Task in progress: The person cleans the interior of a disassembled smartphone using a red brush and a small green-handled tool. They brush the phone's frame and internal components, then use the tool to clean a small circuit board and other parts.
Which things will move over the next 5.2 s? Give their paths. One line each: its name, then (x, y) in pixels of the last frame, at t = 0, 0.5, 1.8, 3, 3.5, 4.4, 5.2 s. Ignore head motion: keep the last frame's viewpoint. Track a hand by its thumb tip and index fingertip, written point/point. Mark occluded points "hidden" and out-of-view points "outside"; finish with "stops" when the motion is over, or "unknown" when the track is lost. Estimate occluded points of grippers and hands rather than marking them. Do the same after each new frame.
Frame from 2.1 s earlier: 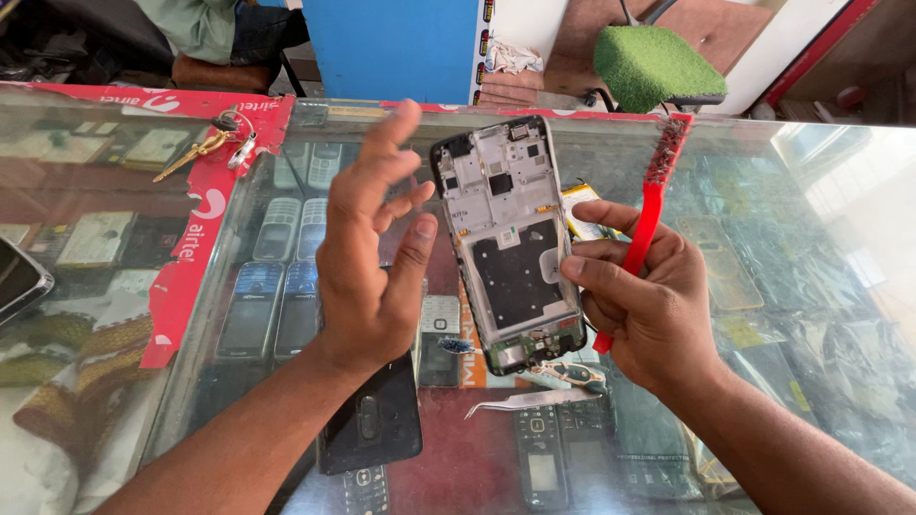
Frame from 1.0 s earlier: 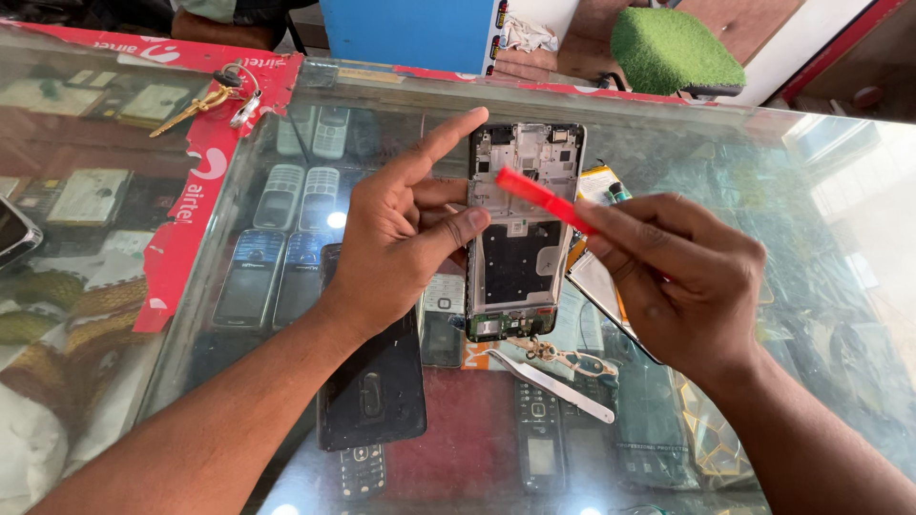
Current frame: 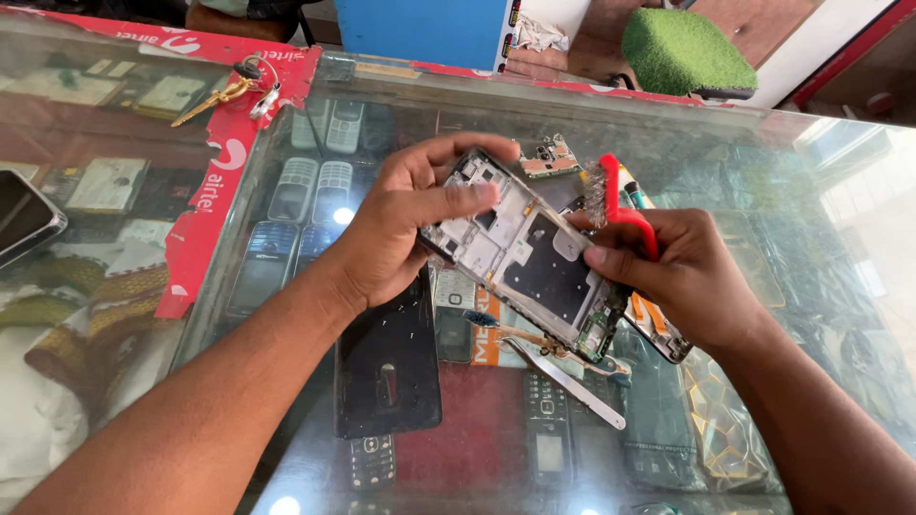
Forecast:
smartphone inner frame: (527, 255) (547, 229) (496, 189) (489, 179) (490, 181) (504, 197) (499, 205)
red brush: (634, 222) (707, 192) (613, 231) (607, 223) (597, 234) (620, 215) (619, 217)
left hand: (491, 194)/(512, 151) (498, 254)/(506, 163) (493, 187)/(498, 146) (481, 178)/(487, 137) (481, 177)/(484, 145) (495, 194)/(499, 158) (497, 198)/(498, 162)
right hand: (595, 252)/(584, 246) (668, 179)/(639, 150) (618, 245)/(603, 211) (622, 239)/(603, 204) (614, 245)/(597, 210) (629, 231)/(613, 197) (624, 235)/(609, 200)

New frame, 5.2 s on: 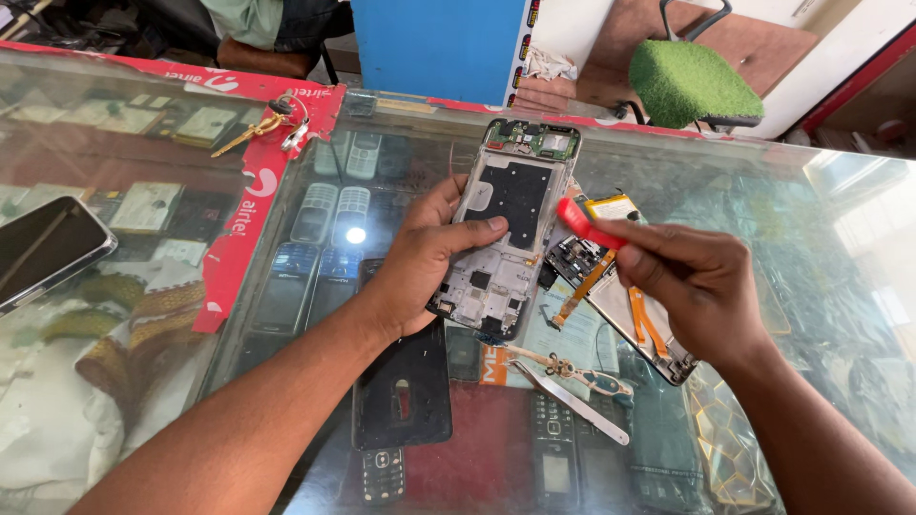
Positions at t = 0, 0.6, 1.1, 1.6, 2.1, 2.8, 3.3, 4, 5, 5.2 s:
smartphone inner frame: (505, 229) (488, 222) (482, 238) (479, 246) (477, 249) (472, 241) (472, 241) (463, 232) (465, 289) (454, 313)
red brush: (615, 240) (594, 270) (578, 268) (584, 261) (587, 264) (596, 248) (603, 246) (586, 248) (581, 285) (572, 300)
left hand: (503, 224)/(504, 191) (481, 220)/(497, 179) (481, 230)/(499, 172) (483, 235)/(497, 182) (479, 238)/(497, 184) (475, 232)/(496, 177) (464, 236)/(488, 184) (460, 226)/(485, 168) (485, 235)/(500, 174) (480, 242)/(487, 199)
right hand: (620, 256)/(606, 225) (606, 281)/(586, 248) (594, 282)/(573, 251) (589, 273)/(568, 245) (590, 276)/(568, 244) (598, 256)/(578, 227) (604, 255)/(587, 225) (593, 261)/(576, 226) (594, 293)/(569, 270) (588, 308)/(565, 287)

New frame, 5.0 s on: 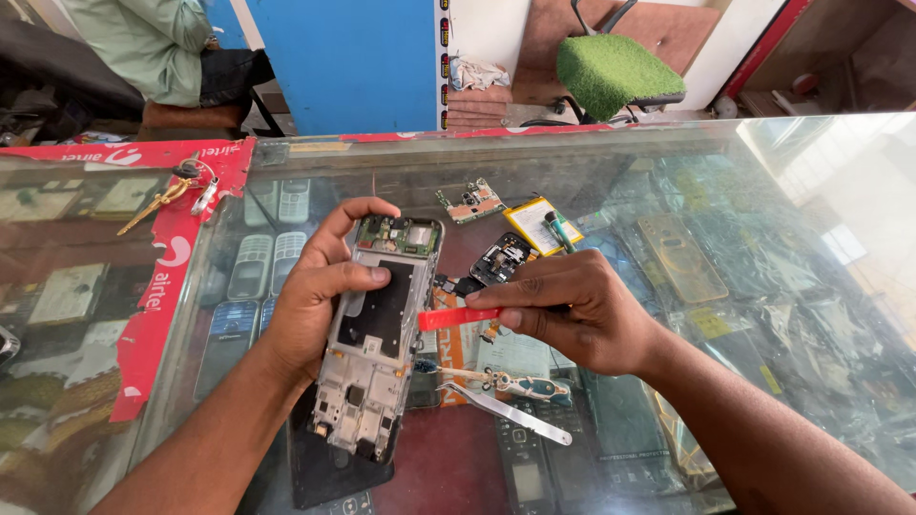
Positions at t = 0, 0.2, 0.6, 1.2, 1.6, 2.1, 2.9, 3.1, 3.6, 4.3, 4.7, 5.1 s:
smartphone inner frame: (375, 338) (369, 363) (377, 363) (390, 380) (388, 421) (400, 437) (436, 462) (439, 462) (444, 458) (455, 464) (460, 463) (469, 453)
red brush: (490, 313) (484, 330) (492, 330) (519, 329) (575, 387) (587, 364) outside outside (571, 498) (534, 510) outside outside
silver curved tweezers: (508, 411) (508, 411) (508, 411) (508, 411) (525, 411) (524, 399) (524, 381) stops
black phone back cover: (326, 455) (326, 455) (326, 455) (326, 455) (309, 403) (336, 414) stops
left hand: (385, 279)/(394, 212) (384, 285)/(387, 239) (389, 289)/(406, 245) (413, 315)/(431, 276) (447, 383)/(484, 324) (461, 418)/(468, 353) (459, 417)/(482, 387) (453, 413)/(478, 383) (454, 400)/(468, 377) (450, 410)/(465, 375) (452, 395)/(458, 391) (455, 397)/(470, 379)
right hand: (504, 318)/(475, 300) (501, 335)/(475, 318) (504, 337)/(476, 320) (522, 360)/(495, 320) (539, 434)/(543, 365) (565, 371)/(569, 329) outside/(598, 491) outside/(585, 501) outside/(581, 484) outside/(558, 511) outside outside

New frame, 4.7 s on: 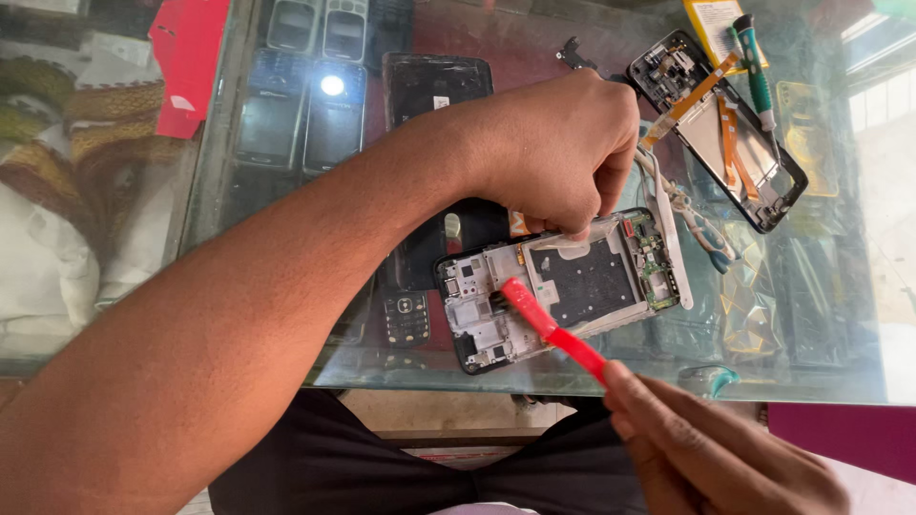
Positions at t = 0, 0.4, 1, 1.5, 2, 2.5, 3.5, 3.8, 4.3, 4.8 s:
smartphone inner frame: (557, 290) (567, 283) (572, 278) (566, 277) (570, 273) (566, 272) (554, 270) stops
red brush: (584, 355) (565, 376) (626, 388) (595, 420) (565, 429) (557, 415) (578, 385) (564, 390) (615, 362) (686, 334)
left hand: (567, 218)/(578, 216) (569, 221)/(595, 205) (563, 237)/(592, 210) (557, 238)/(588, 202) (564, 234)/(592, 196) (563, 237)/(589, 199) (549, 233)/(582, 195) (551, 232)/(583, 196) stops
right hand: (631, 425)/(618, 363) (600, 446)/(582, 380) (672, 455)/(657, 391) (640, 510)/(638, 463) (560, 463)/(578, 443) (556, 451)/(574, 432) (585, 424)/(610, 402) (582, 424)/(601, 396) (626, 413)/(648, 383) (685, 393)/(713, 358)

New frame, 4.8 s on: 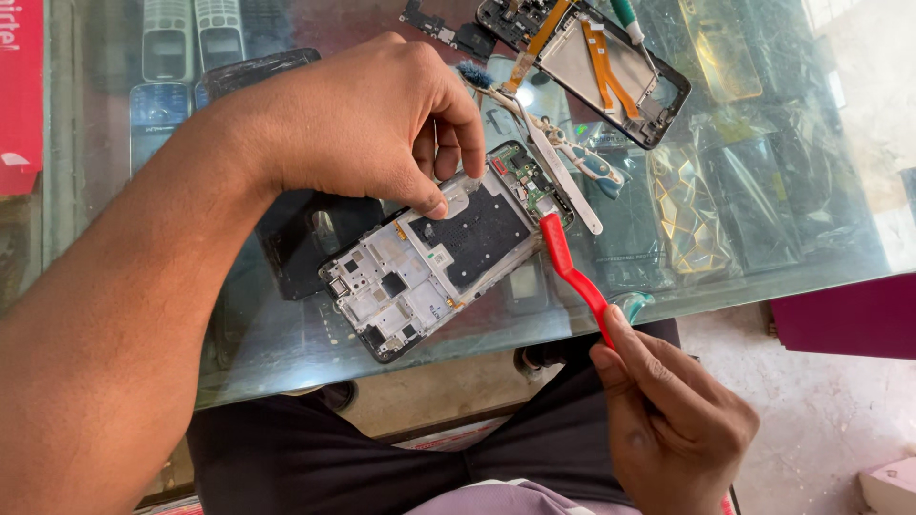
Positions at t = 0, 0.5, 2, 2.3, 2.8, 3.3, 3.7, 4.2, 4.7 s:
smartphone inner frame: (447, 252) (442, 252) (460, 251) (465, 251) (463, 250) (463, 243) (468, 255) (460, 259) (447, 254)
red brush: (588, 292) (518, 347) (570, 297) (515, 329) (439, 321) (428, 308) (483, 284) (598, 275) (719, 268)
left hand: (439, 216)/(467, 173) (437, 218)/(465, 172) (443, 217)/(471, 177) (448, 218)/(470, 177) (443, 213)/(465, 181) (442, 208)/(462, 185) (444, 217)/(469, 186) (443, 218)/(464, 185) (463, 201)/(456, 146)
right hand: (598, 350)/(612, 311) (559, 390)/(552, 349) (585, 361)/(589, 320) (564, 385)/(555, 337) (495, 371)/(470, 324) (477, 347)/(449, 305) (523, 332)/(511, 291) (614, 327)/(628, 277) (617, 296)/(641, 326)

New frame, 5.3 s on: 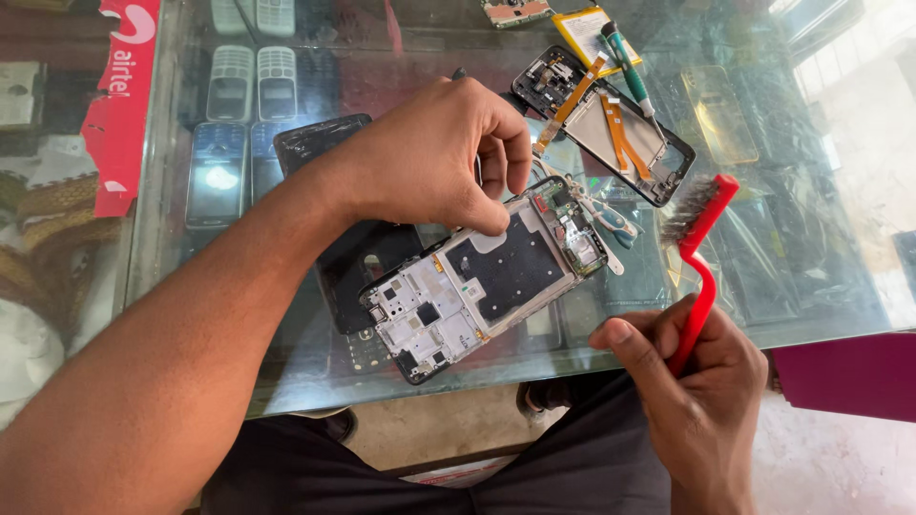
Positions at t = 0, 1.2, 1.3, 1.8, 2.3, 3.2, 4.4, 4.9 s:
smartphone inner frame: (484, 280) (527, 185) (524, 169) (513, 150) (497, 55) outside (475, 13) outside
red brush: (703, 286) (612, 29) (592, 17) (623, 4) outside (552, 139) (592, 87) (593, 111)
left hand: (493, 220)/(500, 198) (479, 199)/(538, 24) (477, 253)/(548, 80) (510, 199)/(518, 75) (485, 116)/(472, 39) (459, 53)/outside (470, 80)/(437, 6) (446, 32)/outside
right hand: (620, 322)/(663, 354) (610, 122)/(636, 90) (588, 94)/(616, 61) (578, 49)/(625, 58) outside/(658, 61) (569, 122)/(566, 155) (601, 77)/(594, 104) (595, 111)/(587, 141)

